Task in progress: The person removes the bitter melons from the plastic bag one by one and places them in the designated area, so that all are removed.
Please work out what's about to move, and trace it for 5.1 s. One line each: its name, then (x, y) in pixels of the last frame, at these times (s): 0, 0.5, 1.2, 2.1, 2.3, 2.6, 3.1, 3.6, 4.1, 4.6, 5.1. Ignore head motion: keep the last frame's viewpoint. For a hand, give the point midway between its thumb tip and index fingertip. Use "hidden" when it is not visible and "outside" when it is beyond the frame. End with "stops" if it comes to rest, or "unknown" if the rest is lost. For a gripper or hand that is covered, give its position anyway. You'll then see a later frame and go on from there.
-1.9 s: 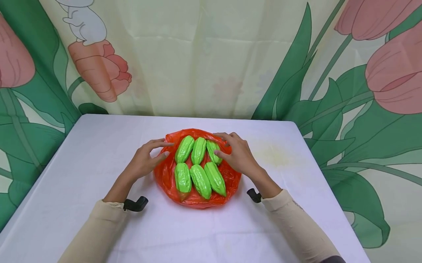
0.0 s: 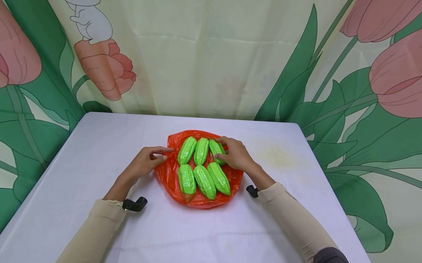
green bitter melon: (216, 150) (219, 150) (223, 143) (241, 138) (243, 139) (246, 143) (249, 149) (249, 148) (246, 148) stops
right hand: (217, 148) (221, 148) (227, 142) (246, 137) (248, 138) (251, 142) (253, 147) (253, 147) (254, 146) (255, 139) (244, 135)

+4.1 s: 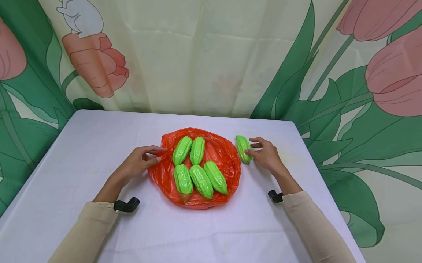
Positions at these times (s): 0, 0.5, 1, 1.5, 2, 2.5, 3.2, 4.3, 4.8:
green bitter melon: (215, 178) (215, 178) (215, 178) (215, 178) (215, 178) (215, 178) (215, 176) (218, 165) (229, 154)
right hand: (250, 145) (251, 138) (241, 134) (230, 142) (223, 156) (219, 165) (215, 173) (220, 163) (232, 150)

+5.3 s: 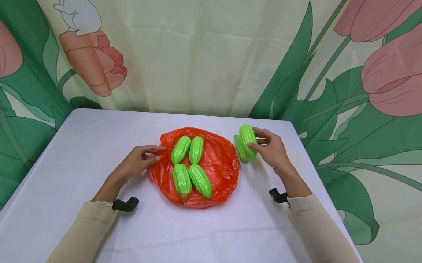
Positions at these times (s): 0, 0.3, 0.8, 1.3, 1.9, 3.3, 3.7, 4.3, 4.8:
green bitter melon: (249, 142) (256, 139) (258, 144) stops
right hand: (252, 136) (261, 134) (261, 139) (260, 142) (260, 142) (234, 147) (219, 159) (204, 173) (198, 178)

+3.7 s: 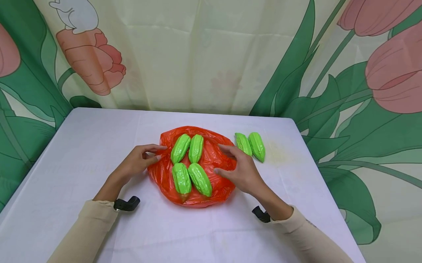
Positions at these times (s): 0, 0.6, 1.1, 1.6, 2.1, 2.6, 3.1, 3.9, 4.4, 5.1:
green bitter melon: (200, 179) (200, 179) (199, 177) (199, 178) (202, 173) (209, 170) (223, 162) (250, 146) (262, 141) (273, 141)
right hand: (218, 159) (203, 172) (198, 177) (199, 177) (203, 171) (210, 165) (225, 157) (255, 141) (268, 135) (279, 135)

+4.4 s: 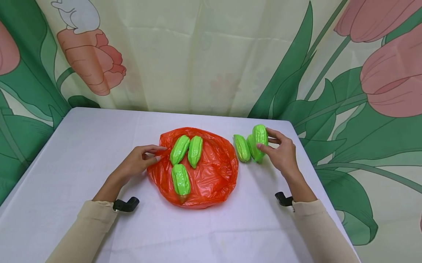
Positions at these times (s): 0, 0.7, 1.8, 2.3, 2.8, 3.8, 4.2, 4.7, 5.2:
green bitter melon: (260, 142) (270, 143) (269, 148) stops
right hand: (265, 136) (276, 136) (274, 142) (275, 141) (278, 137) (250, 132) (233, 135) (213, 138) (201, 143)

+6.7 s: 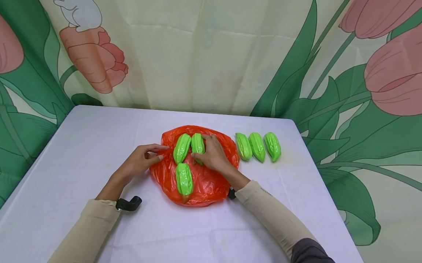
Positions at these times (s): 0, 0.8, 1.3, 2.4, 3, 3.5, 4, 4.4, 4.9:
green bitter melon: (198, 147) (201, 144) (208, 144) (242, 155) (249, 166) (248, 172) (248, 175) stops
right hand: (198, 145) (203, 143) (210, 142) (247, 154) (253, 165) (252, 170) (252, 173) (251, 174) (254, 168)

